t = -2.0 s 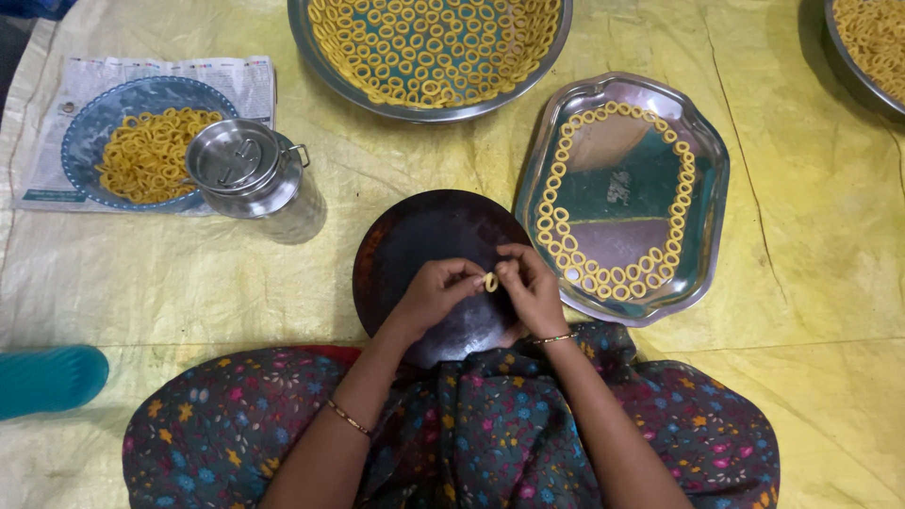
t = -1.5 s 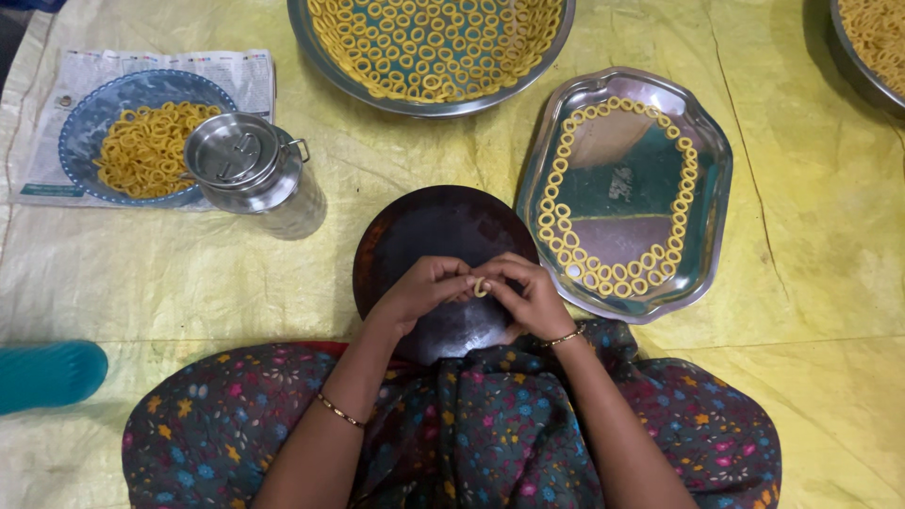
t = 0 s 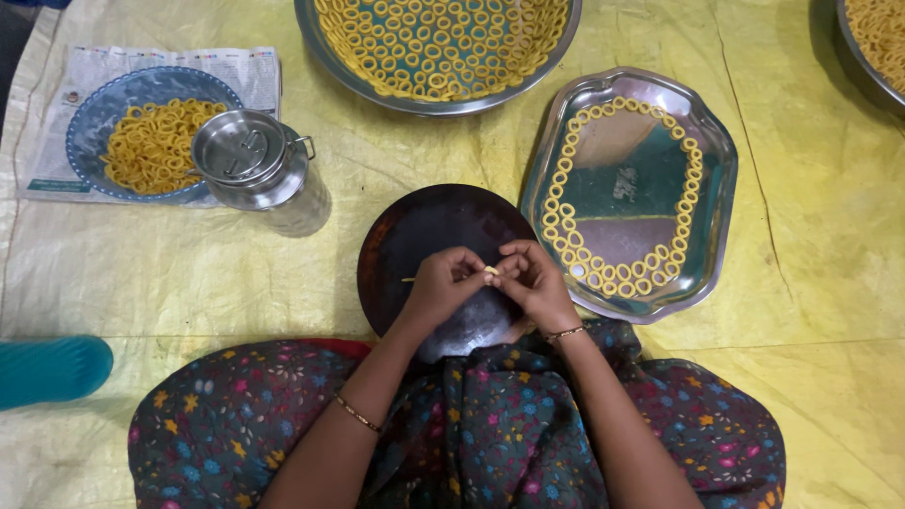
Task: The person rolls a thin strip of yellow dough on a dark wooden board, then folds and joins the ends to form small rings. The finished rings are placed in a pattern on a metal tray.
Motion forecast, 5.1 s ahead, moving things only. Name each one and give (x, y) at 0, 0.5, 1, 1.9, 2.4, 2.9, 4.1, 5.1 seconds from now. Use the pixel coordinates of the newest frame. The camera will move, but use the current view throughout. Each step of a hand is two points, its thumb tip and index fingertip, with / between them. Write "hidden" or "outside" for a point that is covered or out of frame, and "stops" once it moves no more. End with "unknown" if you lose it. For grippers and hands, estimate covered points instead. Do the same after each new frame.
small yellow dough ring: (491, 271) (489, 274) (489, 271) (453, 238) (455, 242) (462, 239) (450, 249) (466, 253)
left hand: (488, 274)/(483, 271) (487, 277)/(486, 277) (482, 271)/(486, 274) (450, 247)/(452, 241) (455, 250)/(457, 239) (452, 249)/(458, 242) (434, 237)/(455, 242) (456, 251)/(465, 251)
right hand: (495, 279)/(502, 250) (499, 279)/(507, 239) (503, 271)/(513, 232) (502, 274)/(502, 257) (500, 276)/(499, 259) stops

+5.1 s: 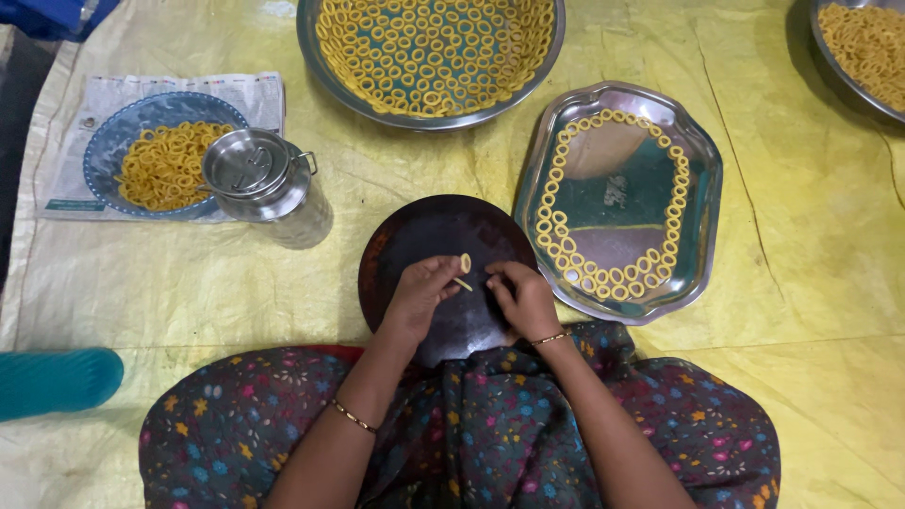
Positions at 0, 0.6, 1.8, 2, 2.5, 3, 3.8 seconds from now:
small yellow dough ring: (464, 263) (489, 268) (654, 249) (653, 250) (652, 252) (655, 250) (653, 242)
left hand: (455, 261)/(463, 261) (480, 274)/(492, 273) (445, 273)/(445, 264) (444, 274)/(444, 265) (434, 271)/(427, 248) (404, 252)/(401, 237) (481, 295)/(476, 279)
right hand: (491, 283)/(490, 268) (497, 276)/(498, 269) (658, 239)/(663, 235) (656, 244)/(663, 241) (664, 253)/(655, 242) (663, 251)/(655, 240) (595, 257)/(593, 248)

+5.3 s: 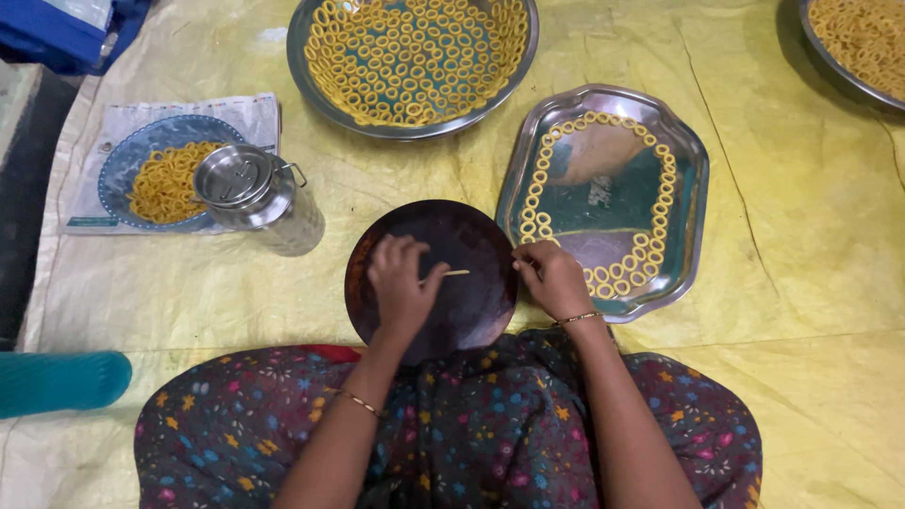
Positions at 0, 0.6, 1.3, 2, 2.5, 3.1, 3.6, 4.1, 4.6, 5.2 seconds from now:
thin yellow dough strip: (450, 273) (432, 283) (445, 278) (437, 298) (449, 311) (443, 278) (447, 308) (422, 296) (419, 299) (425, 325)
left hand: (444, 267)/(424, 247) (490, 242)/(465, 202) (478, 233)/(452, 193) (481, 272)/(454, 225) (466, 325)/(454, 269) (457, 247)/(437, 205) (464, 318)/(450, 262) (497, 286)/(488, 233) (500, 283)/(483, 229) (511, 373)/(518, 315)
right hand: (518, 265)/(518, 253) (533, 253)/(530, 245) (523, 256)/(522, 248) (519, 258)/(518, 249) stops

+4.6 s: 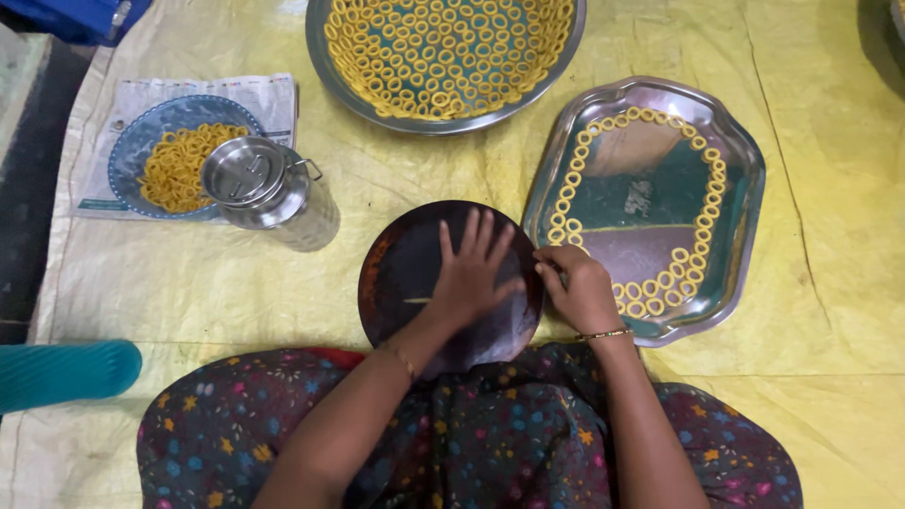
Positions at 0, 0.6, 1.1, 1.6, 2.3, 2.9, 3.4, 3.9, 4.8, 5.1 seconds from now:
thin yellow dough strip: (436, 300) (440, 328) (438, 292) (439, 295) (459, 274) (468, 269) (469, 277) (471, 269) (474, 274) (474, 285)
left hand: (521, 284)/(507, 227) (526, 380)/(538, 320) (539, 286)/(532, 227) (542, 275)/(523, 216) (442, 310)/(418, 267) (460, 308)/(436, 260) (465, 315)/(439, 265) (467, 301)/(438, 253) (465, 306)/(438, 257) (468, 318)/(437, 271)
right hand: (541, 266)/(540, 254) (541, 265)/(541, 252) (547, 256)/(550, 247) (550, 252)/(551, 243) (548, 252)/(552, 244) (554, 266)/(556, 259) (551, 264)/(554, 254) (545, 270)/(549, 254) (527, 287)/(531, 274) (525, 293)/(525, 277)

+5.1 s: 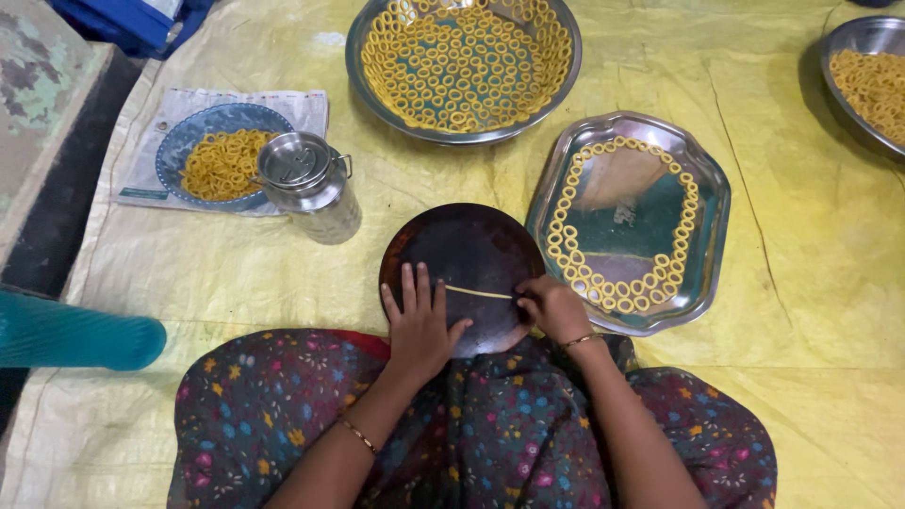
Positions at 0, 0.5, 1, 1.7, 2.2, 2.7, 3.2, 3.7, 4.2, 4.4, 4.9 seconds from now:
thin yellow dough strip: (474, 293) (485, 297) (496, 294) (502, 285) (500, 293) (504, 300) (500, 299) (496, 309) stops
left hand: (468, 323)/(440, 277) (470, 305)/(471, 284) (481, 302)/(478, 294) (488, 299)/(493, 298) (493, 300)/(496, 294) (498, 304)/(501, 299) (487, 300)/(495, 303) (488, 304)/(490, 309) (484, 304)/(477, 301) (472, 305)/(466, 289) (496, 303)/(495, 298)
right hand: (520, 302)/(520, 288) (514, 302)/(513, 298) (527, 290)/(525, 281) (523, 288)/(520, 277) (511, 300)/(508, 280) (509, 299)/(517, 275) (519, 290)/(519, 278) (498, 310)/(494, 299) (509, 303)/(506, 296) (512, 302)/(513, 281) (511, 303)/(508, 282)

